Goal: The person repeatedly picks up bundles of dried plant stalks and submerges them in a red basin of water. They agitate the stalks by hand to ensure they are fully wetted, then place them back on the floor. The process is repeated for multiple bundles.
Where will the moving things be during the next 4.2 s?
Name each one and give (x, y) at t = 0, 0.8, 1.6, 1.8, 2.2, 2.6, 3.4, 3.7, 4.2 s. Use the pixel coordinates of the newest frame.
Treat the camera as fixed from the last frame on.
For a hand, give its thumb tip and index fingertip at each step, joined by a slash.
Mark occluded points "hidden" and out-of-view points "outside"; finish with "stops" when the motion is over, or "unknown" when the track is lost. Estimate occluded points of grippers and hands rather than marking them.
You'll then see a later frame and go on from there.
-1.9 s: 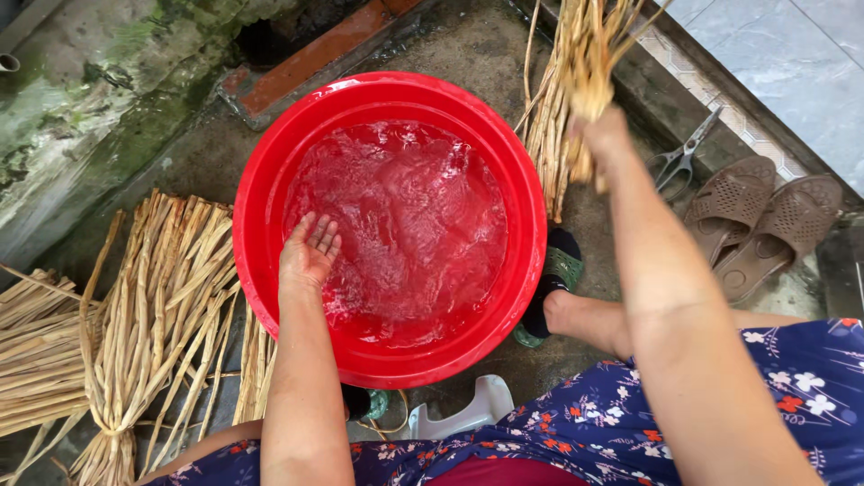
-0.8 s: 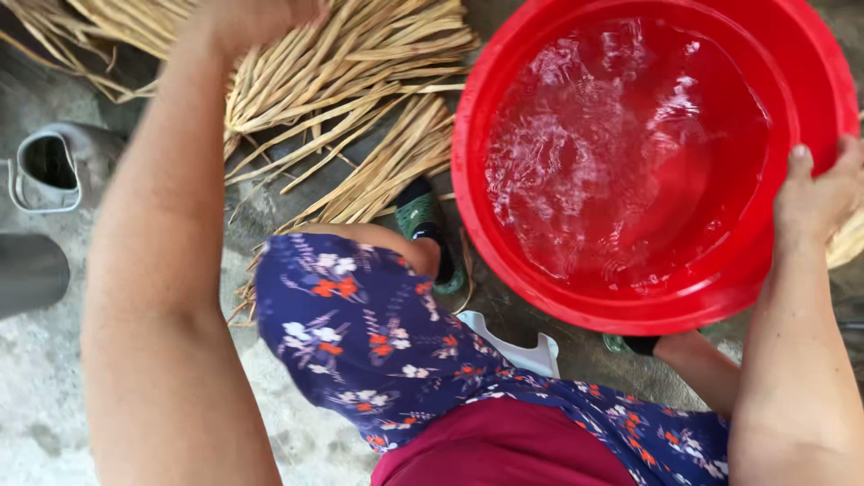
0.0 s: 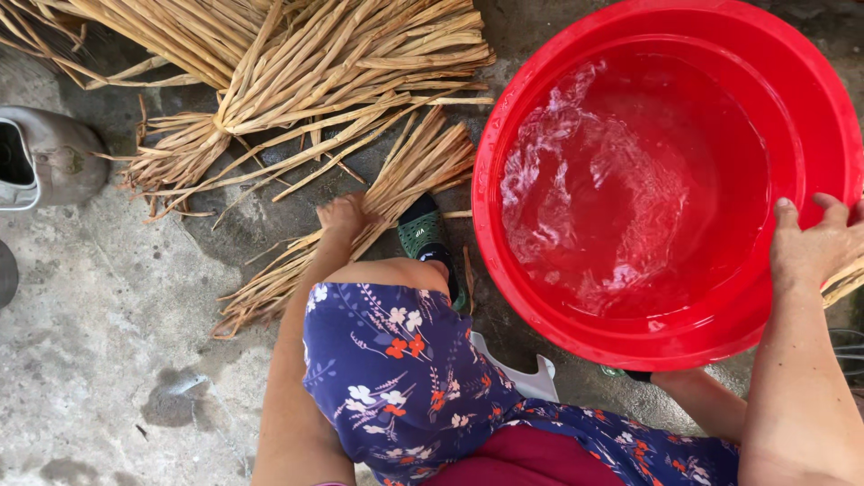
small bunch of dried stalks: (367, 213) (325, 85) (618, 139) (618, 139) (587, 145) (583, 146) (576, 144) (591, 119) (594, 126)
left hand: (384, 222)/(358, 198) (326, 136)/(319, 121) (590, 124)/(621, 66) (575, 179)/(543, 146) (544, 200)/(543, 203) (548, 218)/(541, 219) (564, 188)/(577, 202) (546, 157)/(560, 186) (538, 171)/(548, 182)
right hand: (783, 216)/(815, 207) (746, 195)/(762, 187) (704, 182)/(706, 173) (618, 195)/(636, 185) (586, 221)/(583, 226) (578, 207)/(569, 205) (565, 203)/(549, 202) (551, 205)/(547, 187) (543, 201)/(534, 195)

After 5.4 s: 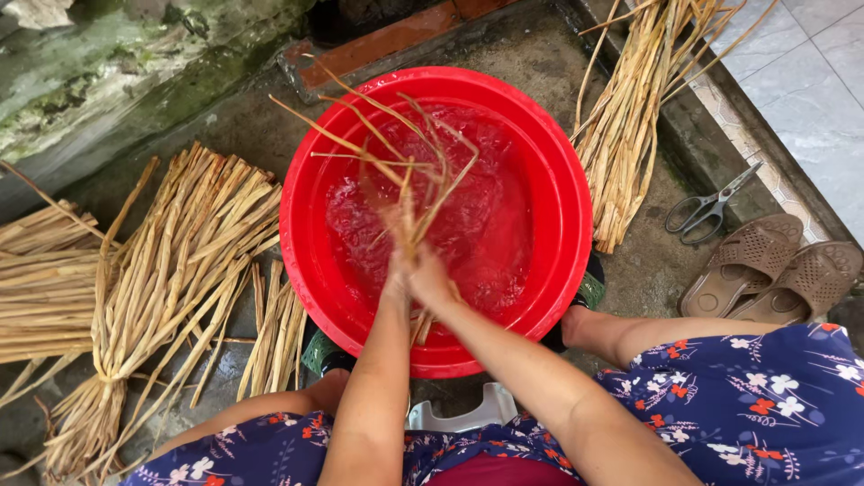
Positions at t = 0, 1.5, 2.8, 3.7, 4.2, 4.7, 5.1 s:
small bunch of dried stalks: (409, 216) (459, 222) (447, 263) (437, 286) (427, 289) (440, 238) (393, 229)
left hand: (399, 237)/(425, 240) (452, 250)/(460, 255) (499, 299)/(488, 290) (402, 229)/(421, 226) (414, 234)/(443, 230) (343, 164)/(387, 171) (383, 216)/(405, 215)
right hand: (401, 255)/(402, 249) (464, 230)/(468, 225) (431, 237)/(447, 203) (408, 245)/(419, 228) (414, 234)/(414, 224) (495, 198)/(477, 210) (387, 241)/(381, 235)

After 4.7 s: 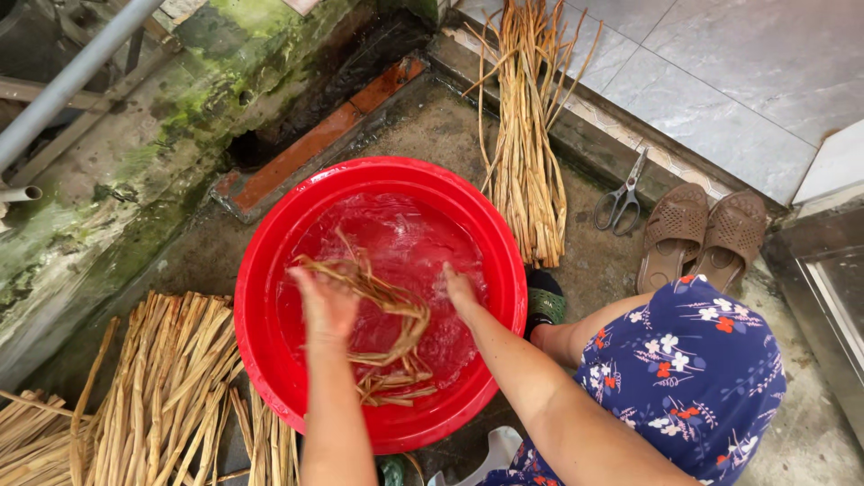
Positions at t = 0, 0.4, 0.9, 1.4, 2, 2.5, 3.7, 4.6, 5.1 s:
small bunch of dried stalks: (398, 311) (352, 317) (354, 308) (356, 322) (396, 272) (374, 275) (409, 272) (420, 277) (422, 262)
left hand: (288, 274)/(333, 265) (341, 307)/(365, 297) (337, 313)/(368, 309) (350, 298)/(345, 287) (353, 324)/(357, 333) (379, 319)/(387, 310) (398, 327)/(400, 330) (415, 336)/(411, 338) (388, 309)/(361, 314)
right hand: (442, 255)/(431, 270) (350, 331)/(345, 326) (358, 321)/(355, 325) (407, 272)/(408, 277) (395, 301)/(396, 316) (375, 291)/(377, 301) (432, 288)/(433, 284) (430, 298)/(435, 296) (438, 296)/(434, 291)

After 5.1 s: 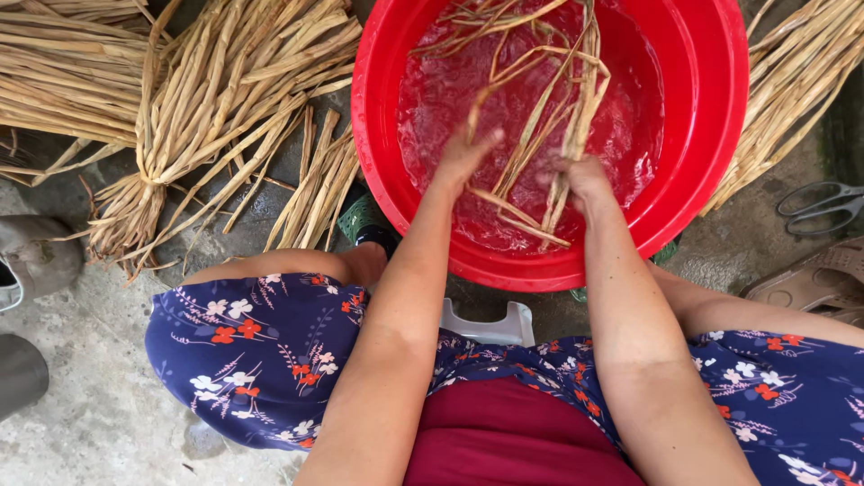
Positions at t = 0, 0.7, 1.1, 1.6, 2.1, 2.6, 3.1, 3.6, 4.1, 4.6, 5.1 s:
small bunch of dried stalks: (570, 108) (561, 108) (561, 103) (562, 102) (579, 114) (584, 105) (573, 166) (544, 161) (551, 144) (556, 125) (570, 67)
left hand: (502, 134)/(465, 120) (510, 175)/(507, 174) (492, 86)/(473, 72) (537, 176)/(529, 165) (517, 179)/(517, 179) (516, 226)/(519, 220) (507, 177)/(496, 178) (502, 159)/(498, 164) (513, 176)/(512, 179) (505, 162)/(510, 175) (481, 149)/(476, 152)
right hand: (555, 157)/(553, 149) (536, 150)/(537, 151) (535, 152)/(538, 152) (529, 154)/(531, 156) (551, 141)/(554, 142) (574, 138)/(574, 135) (557, 174)/(555, 176) (530, 178)/(530, 174) (521, 185)/(523, 181) (511, 188)/(510, 176) (559, 165)/(552, 165)

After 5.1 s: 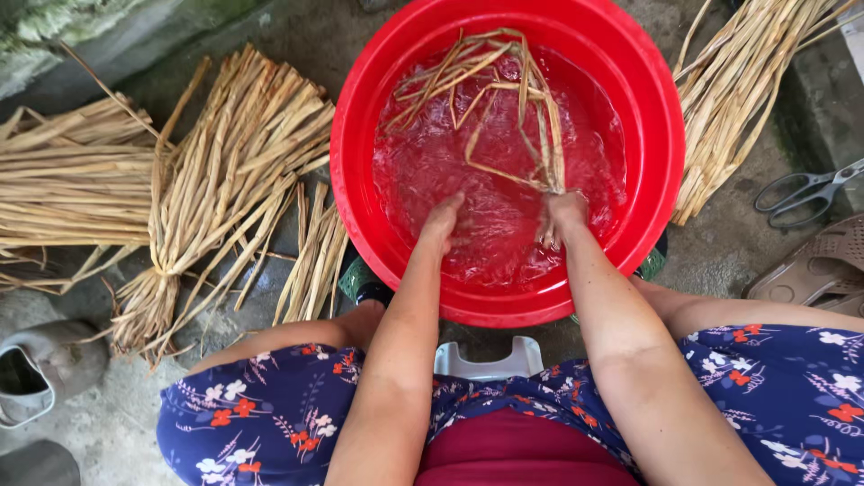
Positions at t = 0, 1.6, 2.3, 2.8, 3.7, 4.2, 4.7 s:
small bunch of dried stalks: (533, 108) outside (751, 54) hidden hidden hidden hidden
small bunch of dried stalks: hidden hidden hidden hidden (308, 240) (156, 144) (461, 130)
left hand: (466, 193)/(463, 196) (408, 140)/(414, 133) (346, 86)/(347, 84) (243, 201)/(222, 176) (316, 274)/(299, 268) (165, 178)/(142, 142) (429, 140)/(430, 101)
right hand: (542, 196)/(536, 196) outside (709, 83)/(738, 78) (548, 139)/(544, 122) (512, 192)/(506, 181) (517, 159)/(511, 151) (590, 131)/(589, 125)

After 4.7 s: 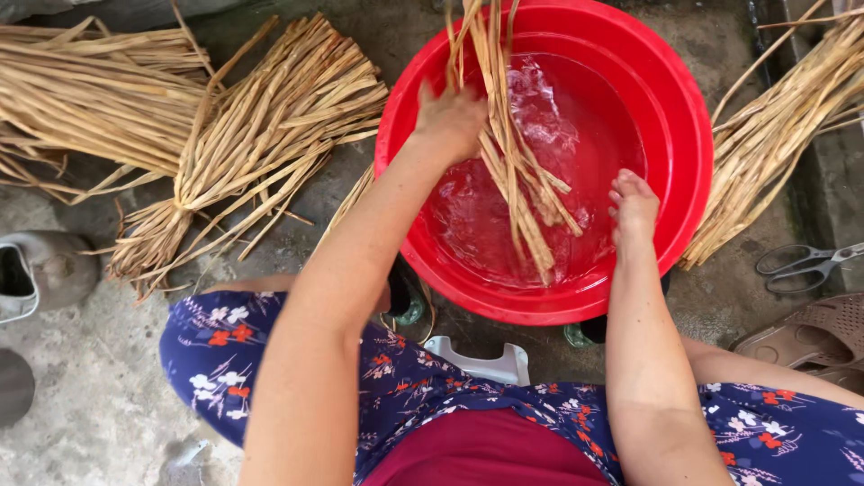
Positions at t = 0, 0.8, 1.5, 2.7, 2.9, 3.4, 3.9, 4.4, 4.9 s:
small bunch of dried stalks: (506, 142) (496, 142) (491, 131) (482, 147) (514, 148) (524, 159) (482, 143) (475, 142) (487, 147)
left hand: (475, 144)/(483, 109) (510, 186)/(526, 197) (492, 170)/(515, 177) (489, 204)/(511, 197) (536, 207)/(541, 211) (544, 262)/(535, 251) (494, 166)/(515, 174) (494, 165)/(516, 171) (501, 163)/(523, 170)
right hand: (619, 173)/(619, 168) (535, 204)/(528, 208) (495, 217)/(501, 206) (484, 210)/(501, 192) (543, 198)/(557, 187) (533, 206)/(548, 202) (485, 192)/(496, 187) (489, 183)/(490, 173) (488, 183)/(494, 174)

